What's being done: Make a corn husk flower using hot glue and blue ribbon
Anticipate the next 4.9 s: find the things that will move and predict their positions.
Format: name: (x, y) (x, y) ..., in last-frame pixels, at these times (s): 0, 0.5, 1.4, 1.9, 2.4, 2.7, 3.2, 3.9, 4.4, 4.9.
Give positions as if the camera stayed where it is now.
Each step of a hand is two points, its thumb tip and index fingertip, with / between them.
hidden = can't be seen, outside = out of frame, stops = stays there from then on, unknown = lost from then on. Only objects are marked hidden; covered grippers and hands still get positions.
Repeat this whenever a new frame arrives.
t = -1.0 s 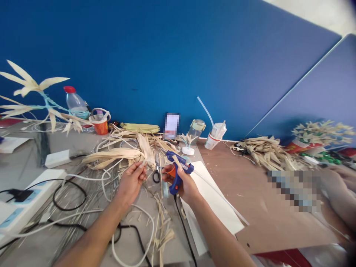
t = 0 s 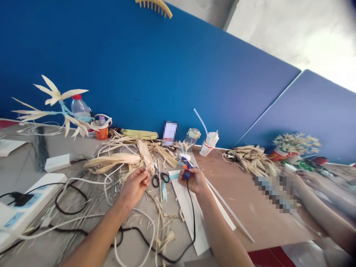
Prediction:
blue hot glue gun: (186, 167) (186, 167) (191, 178) (193, 190) (196, 191) stops
small corn husk flower: (150, 168) (148, 169) (150, 170) (152, 171) (154, 173) (153, 171) (154, 173) (157, 175) (158, 170) (153, 173)
left hand: (149, 171)/(148, 170) (149, 173)/(147, 171) (151, 173)/(148, 173) (151, 173)/(149, 173) (153, 175)/(152, 173) (154, 175)/(152, 175) (155, 175)/(153, 177) (157, 177)/(156, 180) (157, 177)/(157, 173) (155, 175)/(155, 170)
right hand: (187, 169)/(186, 167) (186, 163)/(185, 166) (191, 186)/(195, 189) (203, 195)/(204, 192) (154, 174)/(151, 174) (153, 172)/(152, 172) (152, 173)/(154, 174) (154, 176)/(154, 177) (158, 171)/(156, 176) (159, 175)/(154, 173)

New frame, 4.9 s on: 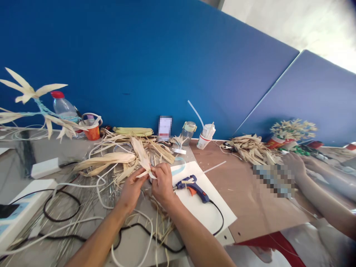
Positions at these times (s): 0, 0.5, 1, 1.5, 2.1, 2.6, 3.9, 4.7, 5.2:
left hand: (150, 174)/(150, 168) (152, 174)/(152, 173) (154, 176)/(154, 179) (151, 176)/(150, 174) (148, 172)/(147, 172) (152, 175)/(151, 171) (148, 172)/(148, 172) (150, 179)/(150, 180) (149, 174)/(147, 171)
right hand: (155, 173)/(149, 171) (153, 174)/(154, 178) (156, 168)/(157, 175) (156, 169)/(159, 174) (154, 171)/(156, 174) (154, 171)/(157, 175) (156, 168)/(156, 168) (153, 173)/(156, 177) (158, 167)/(155, 176)

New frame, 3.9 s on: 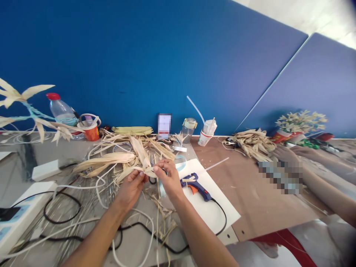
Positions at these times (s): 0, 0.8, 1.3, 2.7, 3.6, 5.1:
small corn husk flower: (147, 171) (147, 176) (145, 173) (121, 162) (116, 163) (132, 168)
narrow corn husk scrap: hidden hidden hidden hidden (135, 166) (143, 170)
left hand: (146, 172)/(147, 172) (149, 179)/(149, 180) (148, 174)/(145, 171) (124, 164)/(120, 166) (119, 162)/(119, 164) (140, 172)/(140, 168)
right hand: (154, 168)/(154, 168) (152, 173)/(155, 177) (156, 167)/(154, 176) (157, 160)/(160, 166) (141, 171)/(138, 173) (147, 170)/(151, 167)

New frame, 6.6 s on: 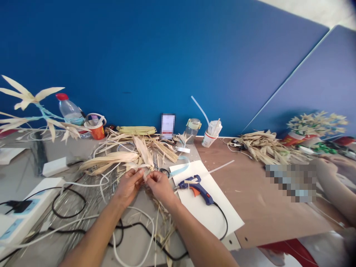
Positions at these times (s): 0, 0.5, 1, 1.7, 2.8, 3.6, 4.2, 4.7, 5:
small corn husk flower: (136, 169) (128, 167) (125, 167) (127, 165) (113, 167) (129, 169) (126, 167) (120, 167) (131, 170)
narrow corn husk scrap: (146, 174) (150, 174) (161, 154) (151, 141) hidden hidden hidden hidden hidden
wide corn husk piece: hidden hidden hidden hidden (141, 146) (144, 181) (140, 176) (140, 178) (145, 183)
left hand: (145, 170)/(143, 170) (133, 164)/(127, 172) (135, 166)/(127, 172) (133, 165)/(132, 166) (119, 162)/(122, 166) (143, 169)/(140, 170) (139, 166)/(135, 172) (130, 163)/(123, 173) (146, 173)/(143, 176)
right hand: (146, 178)/(148, 183) (149, 174)/(150, 181) (162, 158)/(161, 159) (153, 144)/(151, 145) (148, 155)/(147, 158) (143, 177)/(145, 183) (140, 185)/(143, 187) (152, 177)/(150, 182) (148, 176)/(149, 169)

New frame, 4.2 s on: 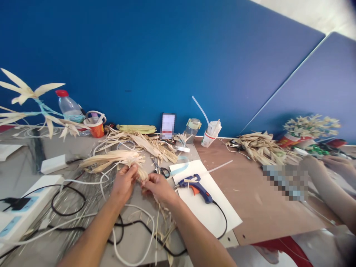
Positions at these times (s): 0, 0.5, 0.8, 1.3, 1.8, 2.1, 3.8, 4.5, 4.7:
small corn husk flower: (127, 165) (121, 165) (132, 168) (134, 167) (132, 168) (130, 167) (136, 170) stops
wide corn husk piece: (141, 174) (141, 176) (146, 181) (155, 170) (150, 170) (148, 171) (156, 170) (153, 171) (153, 170)
left hand: (140, 164)/(135, 170) (131, 161)/(124, 170) (147, 171)/(144, 174) (142, 166)/(145, 168) (146, 168)/(140, 173) (144, 167)/(135, 175) (148, 170)/(150, 168) stops
right hand: (140, 183)/(143, 185) (153, 175)/(151, 179) (149, 174)/(149, 168) (157, 168)/(160, 166) (154, 168)/(155, 170) (156, 173)/(157, 165) (156, 168)/(159, 168) (150, 171)/(151, 173) (148, 173)/(149, 174)

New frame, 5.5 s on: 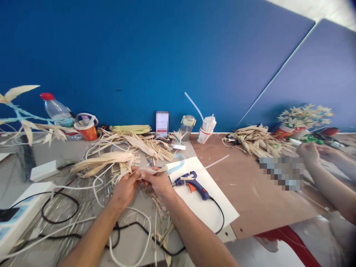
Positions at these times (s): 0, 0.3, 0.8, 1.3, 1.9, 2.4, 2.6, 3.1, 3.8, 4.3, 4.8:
black-handled scissors: (150, 174) (150, 174) (150, 174) (147, 173) (147, 181) (138, 190) (139, 191) (134, 182) (147, 178) stops
small corn husk flower: (127, 171) (125, 172) (113, 168) (114, 169) (114, 171) (110, 171) (110, 171) (112, 171) hidden hidden hidden
wide corn husk piece: (148, 171) (143, 173) (126, 167) (129, 165) (132, 162) (128, 162) (127, 161) (125, 160) (137, 164) (135, 166) (134, 168)
left hand: (143, 170)/(141, 172) (143, 169)/(142, 170) (129, 164)/(128, 165) unknown
right hand: (142, 175)/(146, 175) (142, 177)/(143, 176) (161, 163)/(158, 162) (151, 175)/(156, 171) (156, 176)/(157, 170) (151, 189)/(149, 179) (149, 193)/(146, 182) (138, 187)/(138, 182) (146, 183)/(145, 175) (149, 183)/(147, 175) (150, 184)/(147, 174)

